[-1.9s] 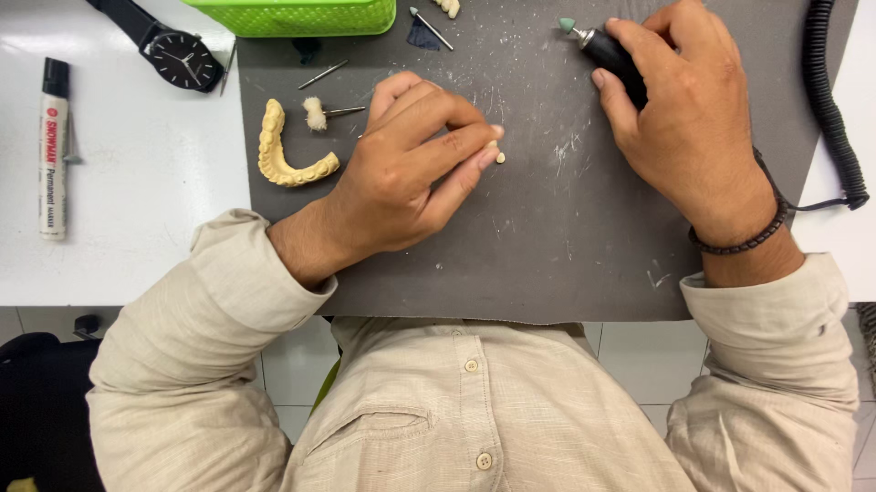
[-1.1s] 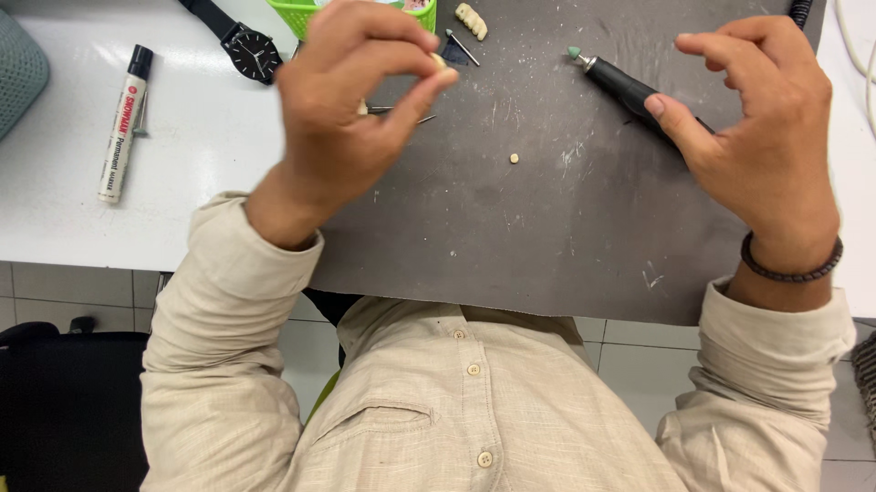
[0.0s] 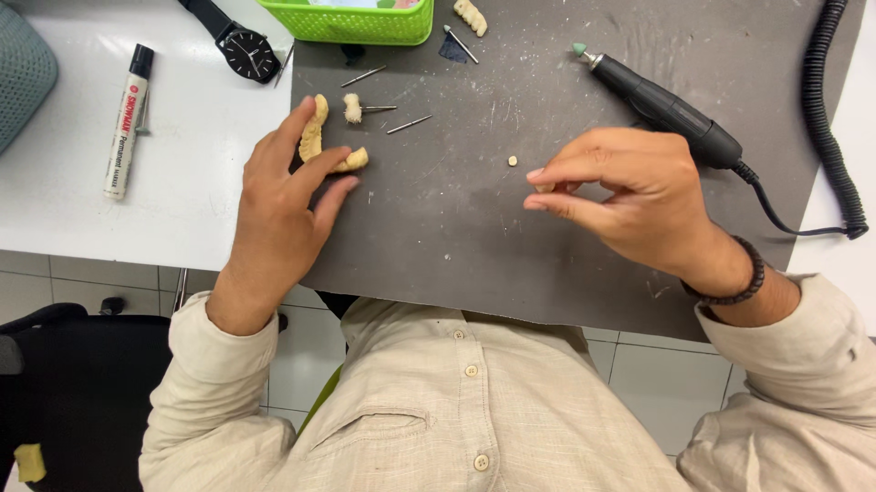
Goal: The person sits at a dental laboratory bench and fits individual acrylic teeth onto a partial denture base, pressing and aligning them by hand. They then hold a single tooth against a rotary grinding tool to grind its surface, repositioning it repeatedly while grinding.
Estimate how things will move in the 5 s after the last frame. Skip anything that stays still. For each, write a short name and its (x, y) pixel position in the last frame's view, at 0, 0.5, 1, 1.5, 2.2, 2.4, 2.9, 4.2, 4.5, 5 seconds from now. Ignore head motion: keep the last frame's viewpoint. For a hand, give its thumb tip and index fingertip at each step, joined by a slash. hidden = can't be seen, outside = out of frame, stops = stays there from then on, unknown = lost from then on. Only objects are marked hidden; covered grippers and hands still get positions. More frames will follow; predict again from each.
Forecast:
yellow dental arch model: (316, 145) (493, 156) (533, 147) (529, 141) (535, 169) (539, 169) (551, 170) (544, 140) (541, 133) (548, 211)
acrylic tooth: (542, 186) (578, 132) (541, 188) (544, 200) (551, 220) (557, 221) hidden hidden hidden hidden
left hand: (352, 187)/(341, 152) (490, 201)/(477, 169) (527, 219)/(519, 171) (527, 219)/(519, 170) (539, 260)/(523, 197) (534, 260)/(532, 194) (537, 262)/(560, 212) (536, 234)/(555, 194) (528, 218)/(553, 206) (516, 222)/(522, 269)
right hand: (534, 198)/(537, 175) (578, 141)/(576, 119) (544, 199)/(538, 171) (545, 198)/(546, 171) (549, 242)/(567, 201) (554, 244)/(579, 201) (549, 254)/(580, 208) (552, 236)/(572, 196) (552, 233)/(586, 186) (561, 280)/(583, 247)

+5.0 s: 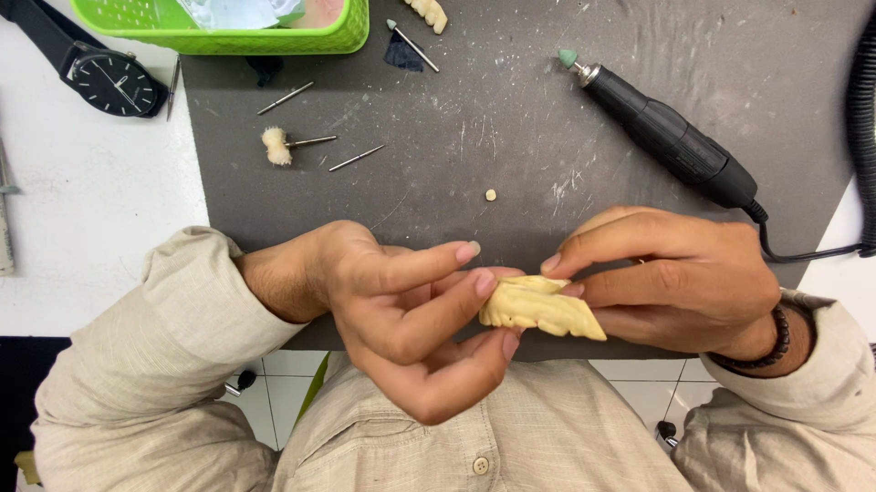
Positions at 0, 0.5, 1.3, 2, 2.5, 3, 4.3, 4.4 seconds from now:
yellow dental arch model: (537, 307) (536, 324) (591, 250) (547, 192) (561, 153) (551, 147) stops
left hand: (498, 251)/(506, 307) (490, 252)/(506, 314) (511, 266)/(535, 249) (498, 242)/(528, 240) (526, 191)/(561, 183) (543, 205)/(549, 190) (507, 184)/(547, 166) (510, 182)/(553, 163)
right hand: (550, 307)/(575, 277) (553, 332)/(578, 301) (537, 315)/(622, 200) (605, 269)/(572, 132) (615, 212)/(580, 65) (571, 193)/(575, 144) (576, 175)/(580, 127) (577, 174)/(589, 119)

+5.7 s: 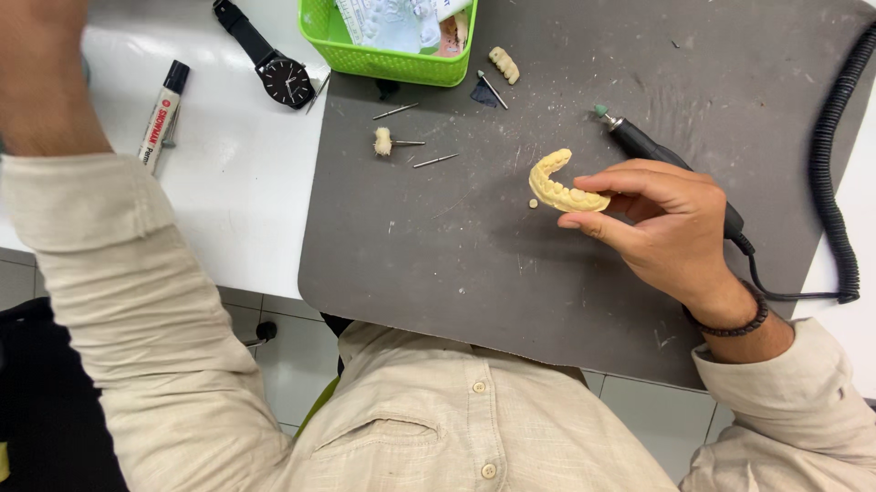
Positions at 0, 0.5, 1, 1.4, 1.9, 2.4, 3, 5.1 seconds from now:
yellow dental arch model: (552, 190) (555, 190) (536, 178) (536, 173) (528, 173) (522, 170) (524, 171) (529, 164)
clear glass slab: hidden hidden hidden (555, 219) (569, 246) (576, 296) (566, 264) hidden
right hand: (571, 212)/(583, 179) (570, 212)/(584, 179) (552, 201)/(561, 170) (549, 203)/(561, 171) (540, 204)/(550, 173) (534, 204)/(544, 175) (537, 202)/(548, 170) (537, 195)/(547, 168)

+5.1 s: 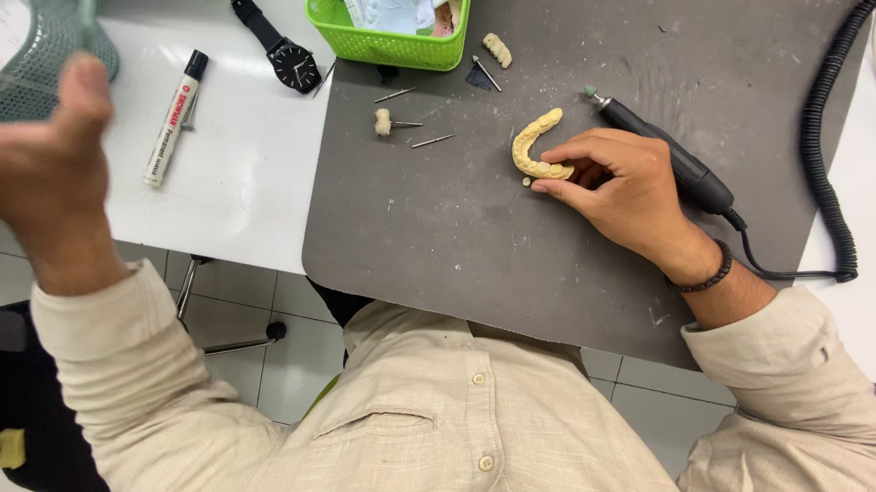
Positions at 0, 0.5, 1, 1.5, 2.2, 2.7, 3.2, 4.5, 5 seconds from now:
yellow dental arch model: (528, 156) (529, 154) (538, 154) (540, 162) (528, 192) (529, 189) (529, 191) (540, 228) (538, 218)
small round acrylic tooth: (526, 182) (526, 182) (526, 182) hidden hidden hidden (522, 204) hidden hidden
right hand: (537, 187)/(546, 159) (538, 184)/(546, 157) (552, 173)/(562, 149) (549, 192)/(562, 164) (529, 235)/(536, 200) (531, 232)/(537, 196) (530, 227)/(541, 196) (543, 254)/(544, 215) (541, 246)/(562, 210)

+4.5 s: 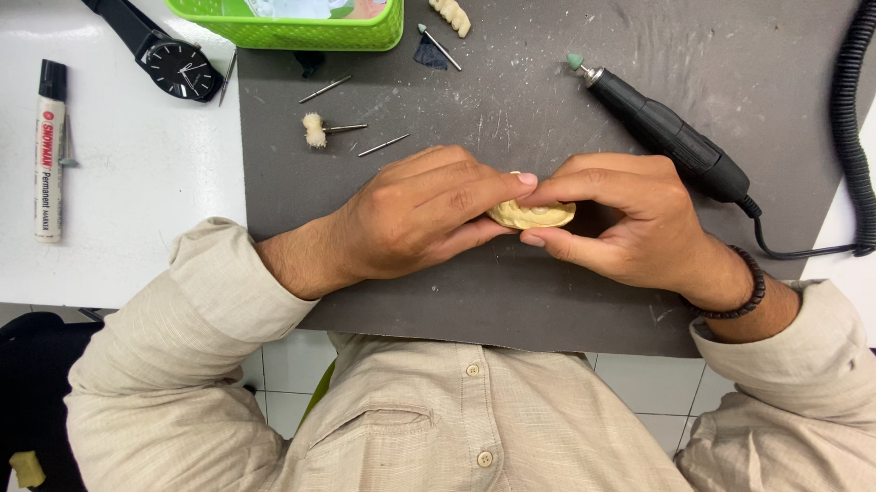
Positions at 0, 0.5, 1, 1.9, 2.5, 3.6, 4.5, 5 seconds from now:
yellow dental arch model: (524, 213) (521, 202) (520, 202) (498, 169) (497, 160) (513, 170) (523, 202) (518, 199)
green plastic basket: (286, 22) (286, 22) (286, 22) (320, 8) (287, 2) (313, 13) stops
left hand: (507, 232)/(528, 179) (503, 222)/(522, 194) (504, 219)/(517, 197) (273, 26)/(280, 8) (224, 19)/outside (506, 232)/(513, 184) (506, 222)/(513, 178) (503, 222)/(509, 188)
right hand: (529, 238)/(528, 196) (527, 229)/(547, 188) (526, 232)/(546, 197) (517, 212)/(517, 181) (516, 204)/(516, 172) (524, 211)/(536, 176) (539, 230)/(557, 173) (531, 234)/(544, 180)

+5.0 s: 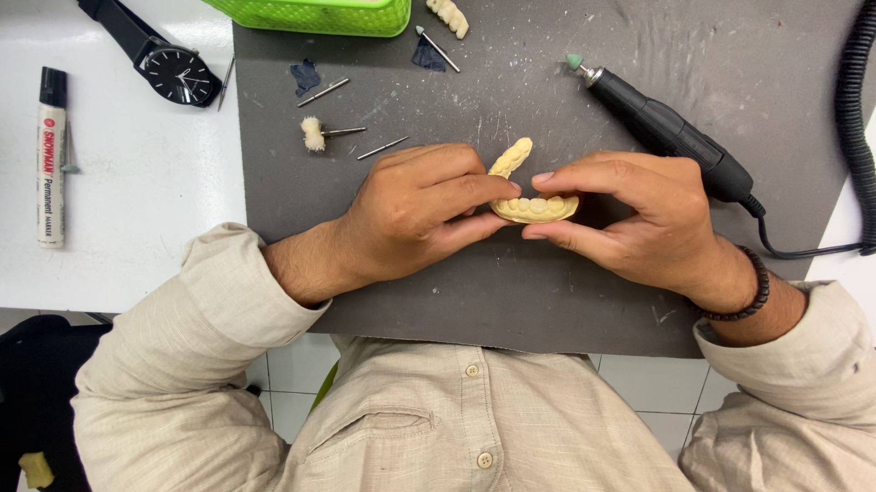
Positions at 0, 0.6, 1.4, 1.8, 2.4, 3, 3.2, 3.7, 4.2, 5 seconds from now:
yellow dental arch model: (520, 200) (523, 219) (517, 229) (541, 222) (528, 235) (521, 249) (521, 248) (538, 222) (527, 188) (540, 217)
left hand: (506, 222)/(511, 189) (526, 253)/(538, 188) (512, 271)/(557, 155) (502, 225)/(538, 170) (499, 214)/(553, 210) (499, 223)/(549, 234) (500, 223)/(551, 229) (505, 211)/(549, 195) (509, 195)/(528, 153) (523, 235)/(533, 205)
right hand: (534, 235)/(546, 180) (552, 242)/(557, 227) (534, 251)/(592, 195) (546, 256)/(580, 216) (536, 272)/(563, 239) (533, 263)/(557, 215) (536, 262)/(561, 222) (534, 233)/(564, 186) (557, 204)/(551, 154) (537, 229)/(547, 181)

